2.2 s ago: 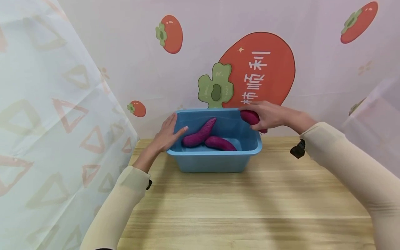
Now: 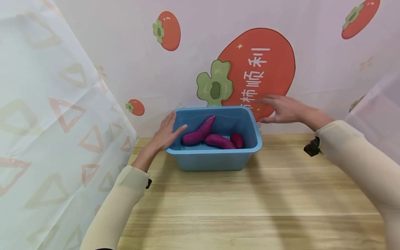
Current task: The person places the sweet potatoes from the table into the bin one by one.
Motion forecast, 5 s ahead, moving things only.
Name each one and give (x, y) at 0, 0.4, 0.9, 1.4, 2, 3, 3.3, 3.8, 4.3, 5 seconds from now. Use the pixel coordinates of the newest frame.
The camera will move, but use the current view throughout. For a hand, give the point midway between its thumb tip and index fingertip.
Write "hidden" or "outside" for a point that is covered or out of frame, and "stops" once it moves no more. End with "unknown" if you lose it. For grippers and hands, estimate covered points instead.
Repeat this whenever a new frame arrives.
right hand: (259, 112) (269, 114) (282, 118) (295, 121) (308, 126) (318, 139) (318, 142) (319, 148) (320, 151) (319, 151)

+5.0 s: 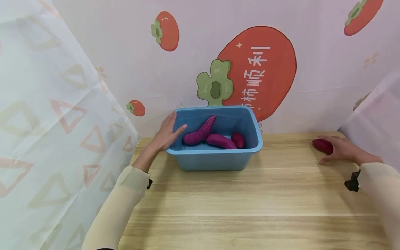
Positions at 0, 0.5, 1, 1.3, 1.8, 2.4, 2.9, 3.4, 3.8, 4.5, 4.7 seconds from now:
purple sweet potato: (325, 147) (322, 149) (319, 149) (319, 150) (321, 149) (320, 146) (319, 143) (318, 140) (315, 136) (313, 130) (310, 129)
right hand: (322, 151) (320, 151) (318, 151) (317, 151) (318, 150) (315, 147) (316, 143) (315, 140) (312, 136) (308, 131) (305, 129)

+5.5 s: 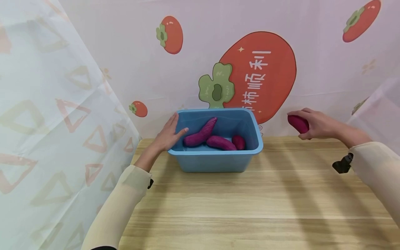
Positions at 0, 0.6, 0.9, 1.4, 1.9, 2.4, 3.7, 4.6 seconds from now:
purple sweet potato: (300, 126) (296, 122) (290, 120) (283, 118) (277, 114) (268, 114) (249, 115) (241, 115)
right hand: (295, 126) (291, 123) (285, 122) (277, 119) (272, 117) (263, 116) (245, 117) (236, 117)

